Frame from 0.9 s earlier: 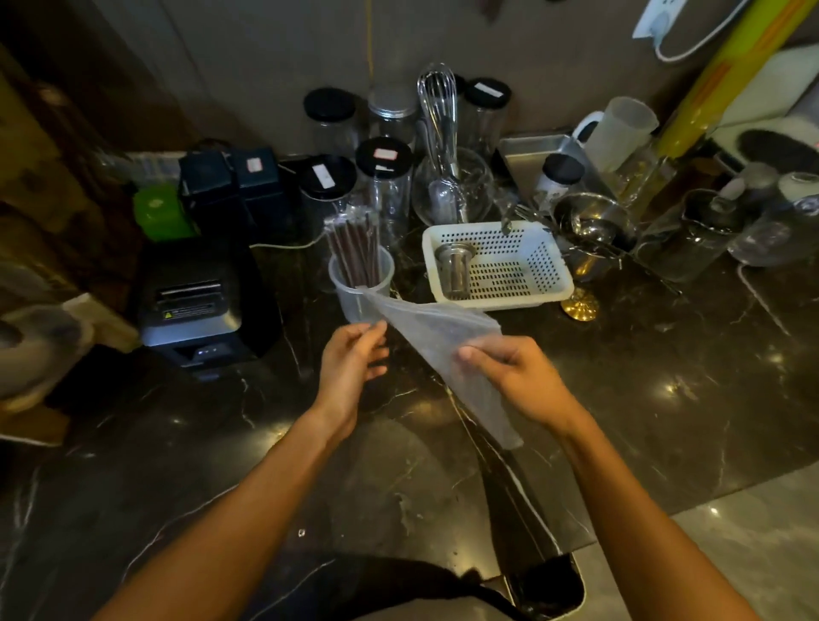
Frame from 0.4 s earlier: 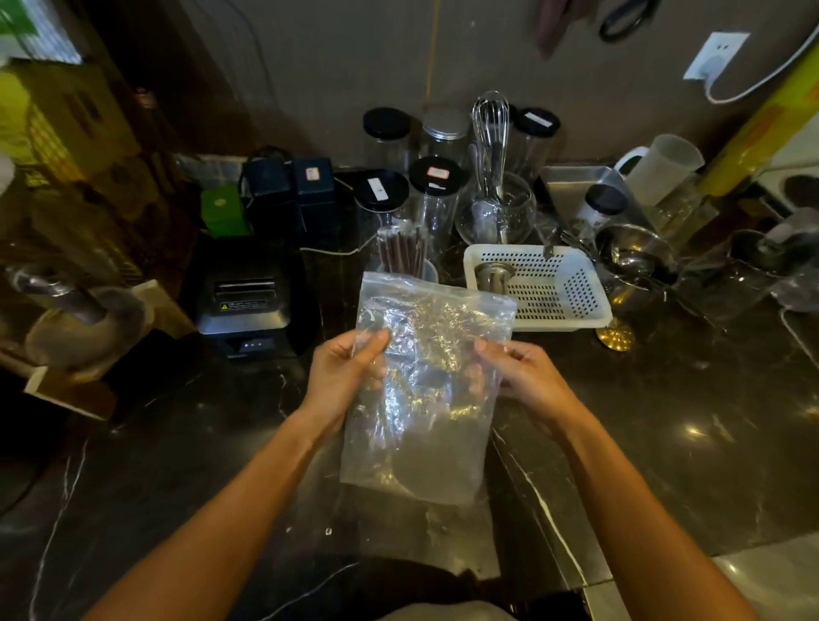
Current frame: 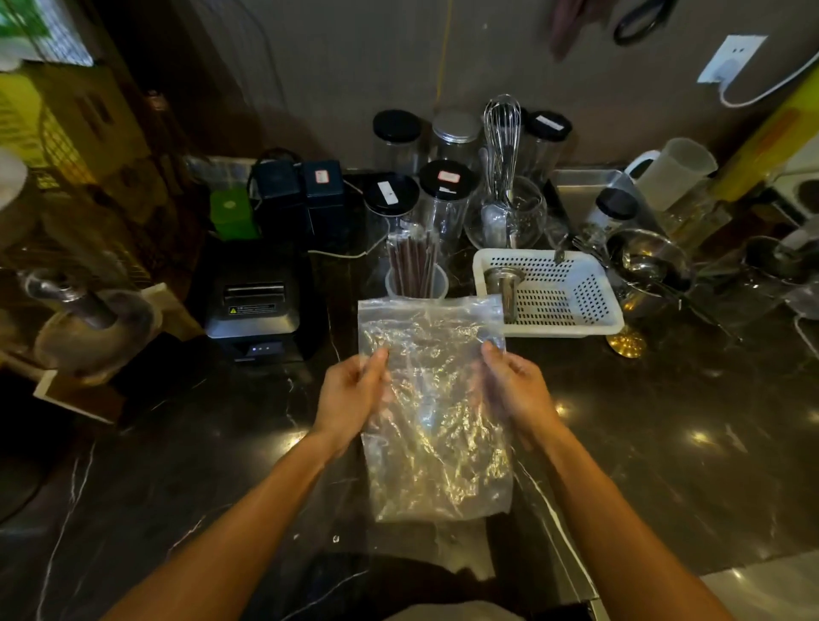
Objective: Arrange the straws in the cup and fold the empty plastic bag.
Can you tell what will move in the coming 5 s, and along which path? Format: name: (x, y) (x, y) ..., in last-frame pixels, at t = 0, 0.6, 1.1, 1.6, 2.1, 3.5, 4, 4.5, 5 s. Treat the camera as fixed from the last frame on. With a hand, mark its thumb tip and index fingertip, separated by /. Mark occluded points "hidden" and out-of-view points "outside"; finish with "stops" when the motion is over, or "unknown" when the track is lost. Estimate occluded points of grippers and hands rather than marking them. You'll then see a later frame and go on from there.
clear plastic zip bag: (435, 407) (453, 376) (455, 385) (443, 399) (443, 429) (448, 393) (439, 387) (442, 377) (441, 413)
left hand: (385, 350)/(388, 382) (403, 389)/(399, 421) (393, 376)/(398, 403) (395, 378)/(407, 366) (387, 381)/(395, 379) (406, 361)/(410, 343) (411, 372)/(414, 363) (409, 374)/(418, 357) (391, 392)/(396, 404)
right hand: (482, 346)/(469, 375) (514, 338)/(498, 370) (511, 339)/(497, 370) (495, 377)/(484, 367) (504, 380)/(506, 378) (474, 384)/(472, 385) (473, 381)/(464, 386) (473, 382)/(461, 370) (479, 386)/(481, 387)

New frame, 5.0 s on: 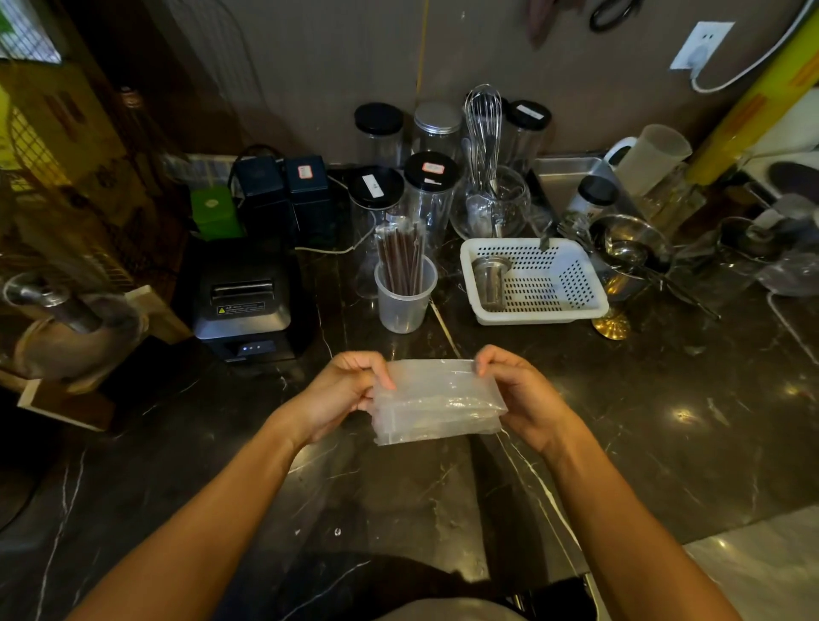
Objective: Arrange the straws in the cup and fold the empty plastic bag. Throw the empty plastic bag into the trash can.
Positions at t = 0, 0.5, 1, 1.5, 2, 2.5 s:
clear plastic zip bag: (436, 401) (437, 373) (468, 387) (615, 483) outside outside
left hand: (387, 383)/(392, 394) (384, 338)/(399, 329) (445, 386)/(447, 376) (600, 484)/(592, 455) outside (561, 619)/(551, 617)
right hand: (473, 373)/(475, 374) (467, 373)/(456, 359) (501, 409)/(491, 399) (653, 524)/(649, 521) outside outside

